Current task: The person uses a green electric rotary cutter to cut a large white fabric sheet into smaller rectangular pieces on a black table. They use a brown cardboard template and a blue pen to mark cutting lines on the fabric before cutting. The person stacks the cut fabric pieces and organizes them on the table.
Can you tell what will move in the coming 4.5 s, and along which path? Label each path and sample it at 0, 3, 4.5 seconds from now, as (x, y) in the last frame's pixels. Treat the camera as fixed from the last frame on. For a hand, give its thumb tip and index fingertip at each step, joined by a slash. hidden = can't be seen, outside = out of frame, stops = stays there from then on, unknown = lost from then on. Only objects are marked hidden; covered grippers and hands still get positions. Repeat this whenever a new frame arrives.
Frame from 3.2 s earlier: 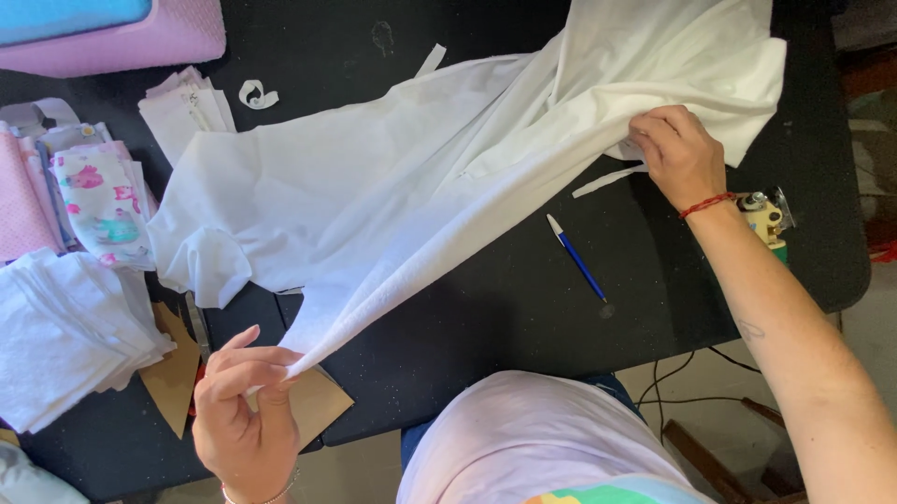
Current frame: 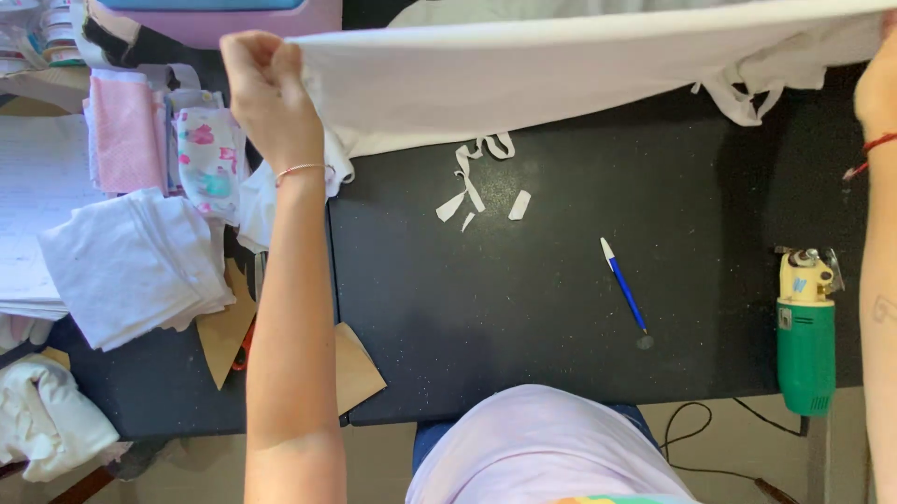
large white fabric sheet: (533, 77) (555, 161) (556, 208)
left hand: (285, 52)/(276, 54) (329, 273)/(325, 272) (420, 219)/(412, 191)
right hand: outside/(881, 4) (834, 202)/(835, 199) (716, 176)/(714, 168)

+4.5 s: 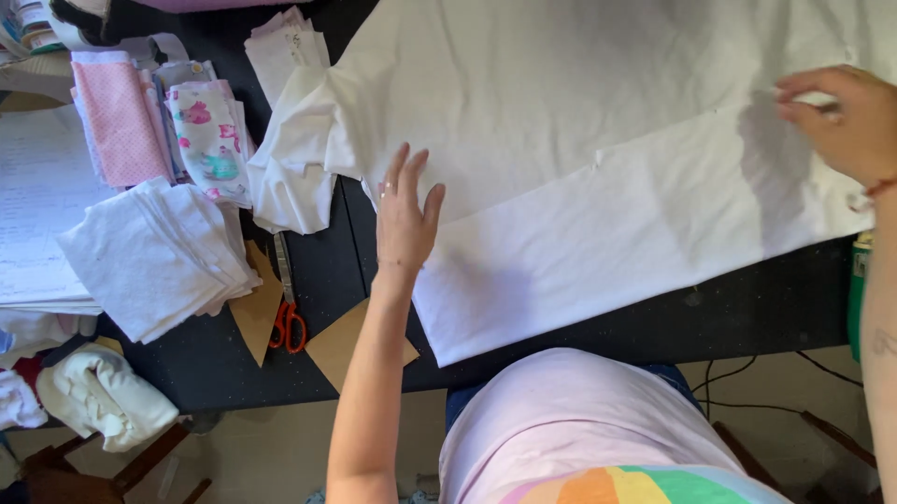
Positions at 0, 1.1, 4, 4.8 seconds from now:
large white fabric sheet: (589, 161) (580, 124) (551, 108) (569, 109)
small white fabric scrap: hidden (392, 310) hidden (316, 428)
left hand: (436, 186)/(425, 155) (381, 251)/(364, 250) (351, 196)/(340, 198) (287, 448)/(301, 441)
right hand: (785, 103)/(783, 93) (869, 38)/(878, 17) outside (761, 199)/(766, 230)

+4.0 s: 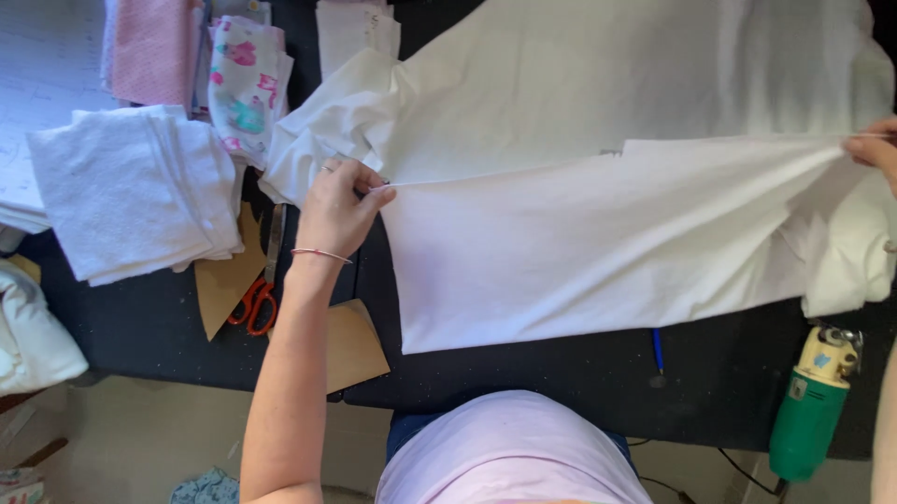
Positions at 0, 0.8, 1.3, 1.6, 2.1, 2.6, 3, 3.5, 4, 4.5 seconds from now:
large white fabric sheet: (603, 175) (595, 178) (579, 153) (598, 188) (616, 202) (616, 193) (613, 191) (617, 189) (626, 131) (606, 114)
small white fabric scrap: hidden (261, 421) (254, 376) hidden hidden hidden hidden hidden hidden hidden
left hand: (388, 194)/(376, 192) (223, 437)/(239, 432) (278, 400)/(274, 383) (372, 415)/(364, 444) (439, 347)/(424, 346) (441, 346)/(439, 341) (438, 346)/(439, 340) (439, 345)/(443, 341) (394, 194)/(392, 194) (407, 153)/(395, 151)
right hand: (849, 137)/(862, 136) (733, 308)/(729, 334) (741, 289)/(744, 274) (748, 284)/(743, 299) (796, 309)/(799, 312) (798, 276)/(800, 278) (844, 302)/(842, 303) (786, 298)/(778, 314) (854, 139)/(841, 158) (788, 149)/(822, 135)

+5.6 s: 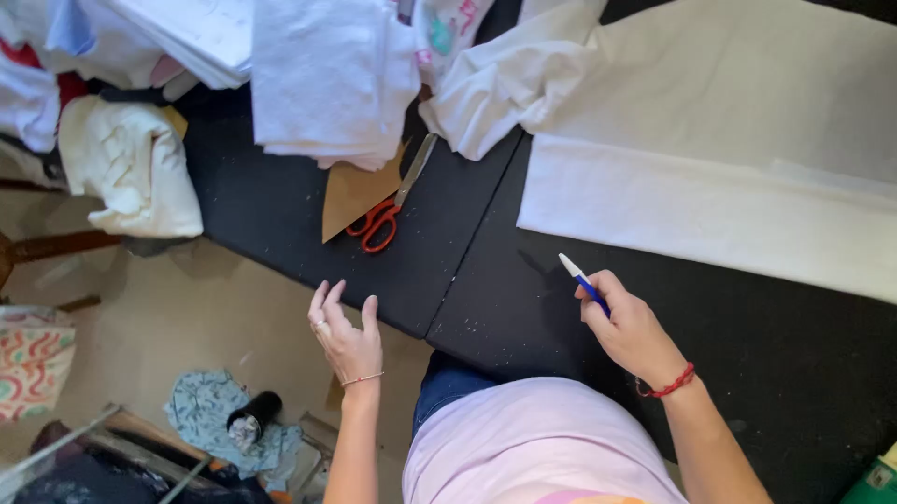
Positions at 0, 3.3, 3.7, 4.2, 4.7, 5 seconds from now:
blue pen with white cap: (584, 284) (389, 459) (480, 422) (608, 308) (618, 230) (618, 232)
rectangular brown cardboard template: (336, 392) (351, 459) (403, 463) (518, 295) (542, 199) (541, 195)
left hand: (373, 299)/(345, 284) (356, 465)/(326, 442) (366, 489)/(347, 481) (473, 309)/(462, 289) (550, 238)/(568, 229) (554, 239)/(574, 226)
right hand: (590, 308)/(578, 300) (364, 489)/(373, 486) (448, 471)/(460, 447) (566, 317)/(581, 311) (582, 232)/(594, 227) (582, 232)/(592, 225)

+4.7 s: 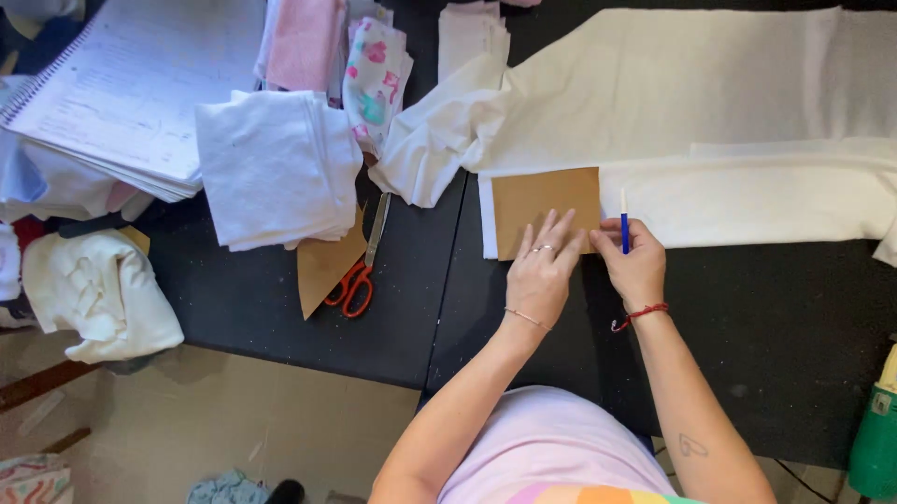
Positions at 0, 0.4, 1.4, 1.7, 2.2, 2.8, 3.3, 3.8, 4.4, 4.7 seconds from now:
blue pen with white cap: (624, 224) (622, 224) (621, 212) (646, 290) (523, 197) (539, 137) (610, 153) (677, 202) (734, 228) (737, 226)
rectangular brown cardboard template: (545, 211) (543, 209) (542, 214) (542, 212) (543, 208) (532, 210) (538, 210) (548, 201) (647, 210) (652, 203)
left hand: (566, 248)/(583, 234) (567, 248)/(586, 230) (580, 249)/(591, 178) (579, 246)/(588, 183) (561, 253)/(566, 237) (562, 247)/(568, 225) (557, 249)/(571, 223) (545, 239)/(570, 226) (627, 319)/(629, 308) (646, 259)/(658, 255)
right hand: (592, 234)/(602, 226) (592, 234)/(600, 225) (611, 205)/(611, 194) (632, 266)/(623, 270) (506, 216)/(504, 217) (519, 146)/(519, 148) (587, 152)/(586, 153) (655, 213)/(639, 211) (692, 229)/(707, 218) (691, 225)/(706, 214)

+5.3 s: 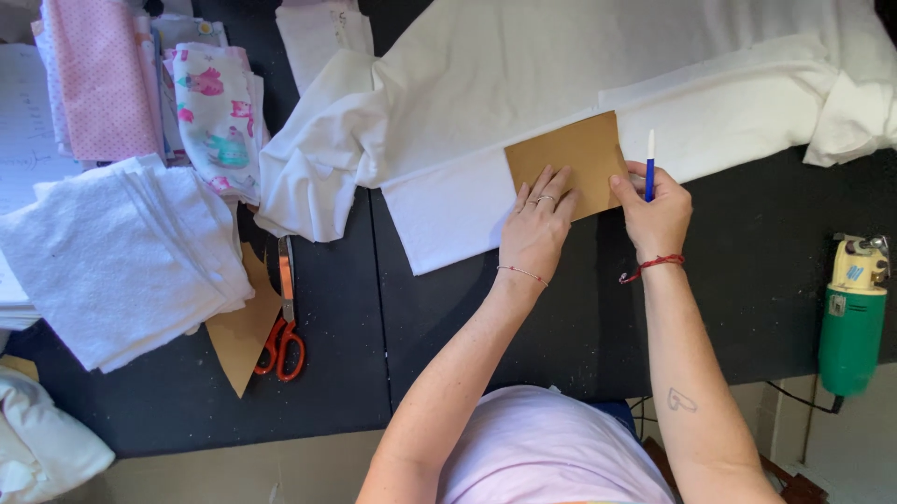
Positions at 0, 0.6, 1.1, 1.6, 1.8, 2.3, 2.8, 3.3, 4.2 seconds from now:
blue pen with white cap: (650, 172) (653, 157) (696, 236) (569, 123) (600, 113) (711, 115) (730, 135) (758, 114) (805, 107)
rectangular brown cardboard template: (566, 169) (563, 169) (566, 173) (548, 173) (562, 178) (571, 174) (646, 154) (676, 130) (670, 134)
left hand: (565, 226)/(574, 194) (599, 195)/(602, 143) (601, 200)/(595, 162) (598, 198)/(589, 173) (606, 195)/(600, 160) (615, 211)/(609, 159) (648, 218)/(650, 195) (698, 176)/(721, 145) (709, 169)/(719, 91)
right hand: (617, 177)/(629, 163) (635, 144)/(637, 130) (666, 211)/(666, 203) (533, 143)/(532, 135) (570, 131)/(569, 121) (682, 139)/(663, 141) (692, 153)/(703, 146) (717, 135)/(732, 124) (787, 93)/(791, 80)

